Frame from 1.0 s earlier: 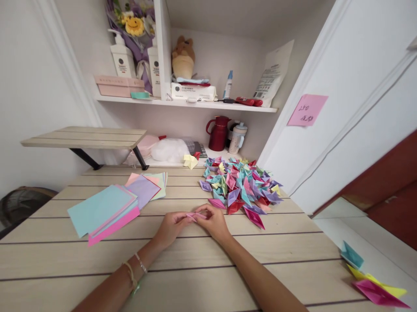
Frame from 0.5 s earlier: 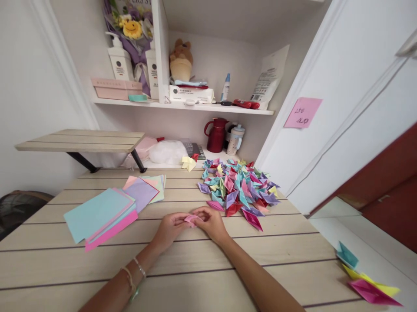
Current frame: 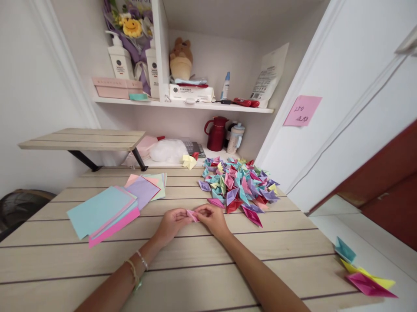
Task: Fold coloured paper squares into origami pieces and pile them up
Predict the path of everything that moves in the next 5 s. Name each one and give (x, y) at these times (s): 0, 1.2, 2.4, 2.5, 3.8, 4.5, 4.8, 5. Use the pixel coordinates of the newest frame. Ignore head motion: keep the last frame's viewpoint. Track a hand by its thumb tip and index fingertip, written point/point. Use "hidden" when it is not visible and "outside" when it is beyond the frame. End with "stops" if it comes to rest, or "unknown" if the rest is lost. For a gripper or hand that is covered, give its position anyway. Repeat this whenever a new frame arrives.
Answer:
light pink origami piece: (192, 215) (216, 189) hidden hidden hidden hidden hidden hidden
lavender origami paper: (143, 191) (143, 191) (142, 188) (142, 188) (190, 202) (190, 208) (188, 195) (182, 196)
left hand: (193, 219)/(195, 217) (190, 214)/(190, 210) (151, 199)/(148, 203) (149, 199)/(148, 202) (178, 198)/(178, 197) (176, 200)/(178, 200) (174, 195)/(173, 185) (179, 199)/(182, 191)
right hand: (195, 215)/(195, 212) (224, 194)/(222, 190) (232, 201)/(234, 190) (224, 208)/(224, 197) (206, 201)/(204, 198) (207, 201)/(204, 201) (208, 205)/(200, 196) (200, 211)/(193, 203)

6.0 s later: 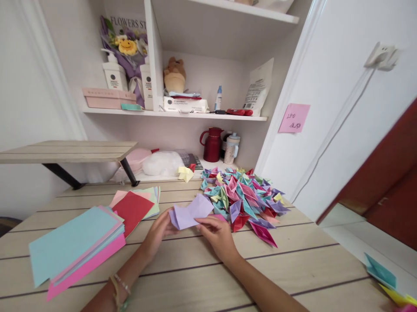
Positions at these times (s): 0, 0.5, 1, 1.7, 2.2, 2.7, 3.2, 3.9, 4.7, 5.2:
lavender origami paper: (192, 212) (195, 213) (196, 212) (195, 213) (195, 219) (186, 224) (192, 216) (192, 217) (192, 225) (188, 226)
left hand: (177, 217)/(181, 210) (182, 225)/(184, 220) (185, 229)/(186, 228) (187, 232)/(188, 232) (177, 216)/(181, 208) (181, 226)/(186, 223) (182, 225)/(182, 224) (187, 238)/(188, 223) (185, 228)/(186, 221) (187, 231)/(191, 225)
right hand: (199, 227)/(196, 222) (196, 230)/(195, 230) (201, 221)/(202, 224) (199, 224)/(199, 227) (206, 223)/(201, 215) (193, 238)/(191, 229) (197, 230)/(196, 225) (198, 228)/(201, 224) (199, 223)/(197, 224) (195, 225)/(193, 217)

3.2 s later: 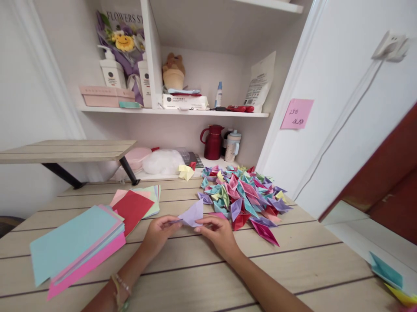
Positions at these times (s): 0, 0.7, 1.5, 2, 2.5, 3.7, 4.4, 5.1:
lavender origami paper: (192, 215) (192, 216) (192, 224) (188, 225) (187, 228) (189, 227) (196, 230) (200, 232)
left hand: (182, 224)/(182, 223) (187, 237)/(188, 222) (185, 227)/(186, 220) (187, 230)/(191, 223) (184, 228)/(187, 213) (181, 233)/(188, 212) (187, 237)/(194, 213) (195, 242)/(195, 223)
right hand: (197, 229)/(196, 224) (198, 227)/(201, 223) (199, 222)/(197, 223) (195, 224)/(193, 215) (193, 233)/(185, 216) (198, 235)/(190, 216) (204, 234)/(193, 218) (200, 225)/(200, 216)

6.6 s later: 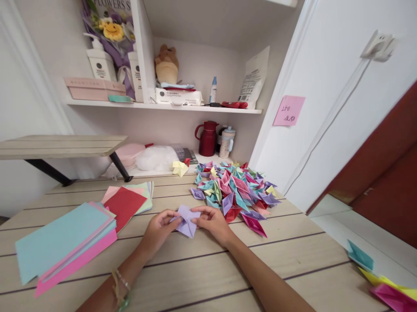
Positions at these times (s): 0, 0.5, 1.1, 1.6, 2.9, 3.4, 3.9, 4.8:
left hand: (181, 220)/(180, 217) (182, 228)/(181, 214) (178, 216)/(172, 217) (178, 215)/(180, 215) (185, 231)/(186, 230) (185, 230)/(187, 221) (180, 221)/(178, 206) (182, 224)/(181, 211)
right hand: (194, 223)/(191, 212) (194, 223)/(192, 210) (189, 230)/(187, 216) (192, 222)/(189, 218) (190, 226)/(187, 227) (193, 226)/(185, 220) (193, 227)/(183, 219) (192, 221)/(188, 213)

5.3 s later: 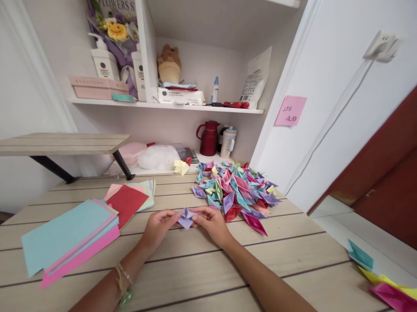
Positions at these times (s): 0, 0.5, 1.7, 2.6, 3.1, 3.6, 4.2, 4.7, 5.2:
left hand: (182, 216)/(183, 217) (184, 219)/(183, 215) (184, 219)/(179, 206) (185, 224)/(183, 211) (185, 221)/(184, 219) (183, 217)/(182, 214) (183, 219)/(187, 216) (187, 220)/(189, 217) (187, 224)/(187, 225)
right hand: (194, 219)/(191, 213) (196, 212)/(192, 212) (191, 219)/(189, 211) (189, 222)/(187, 210) (189, 221)/(186, 225) (191, 219)/(184, 217) (191, 222)/(188, 214) (196, 221)/(185, 214) (191, 221)/(189, 210)

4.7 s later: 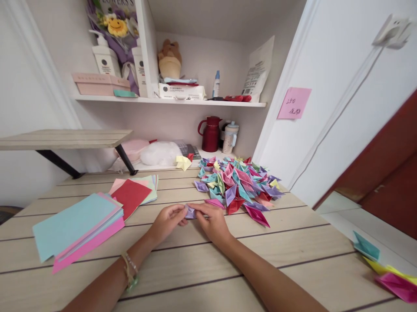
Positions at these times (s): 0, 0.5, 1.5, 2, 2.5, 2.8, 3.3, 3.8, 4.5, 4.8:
lavender origami paper: (190, 212) (189, 212) (184, 217) (185, 216) (186, 218) (185, 216) (190, 210) (182, 212) (184, 207) (204, 188)
left hand: (189, 212)/(191, 209) (189, 216)/(189, 217) (183, 210)/(185, 213) (183, 208)/(185, 210) (184, 211)/(186, 212) (182, 207)/(182, 209) (186, 213)/(186, 202) (187, 216)/(186, 211) (184, 208)/(181, 201) (176, 201)/(178, 196)
right hand: (198, 212)/(187, 206) (193, 213)/(191, 202) (193, 221)/(190, 220) (190, 217)/(190, 209) (190, 219)/(188, 208) (189, 219)/(187, 214) (196, 210)/(193, 208) (191, 218)/(187, 209) (196, 212)/(193, 206) (217, 191)/(215, 189)

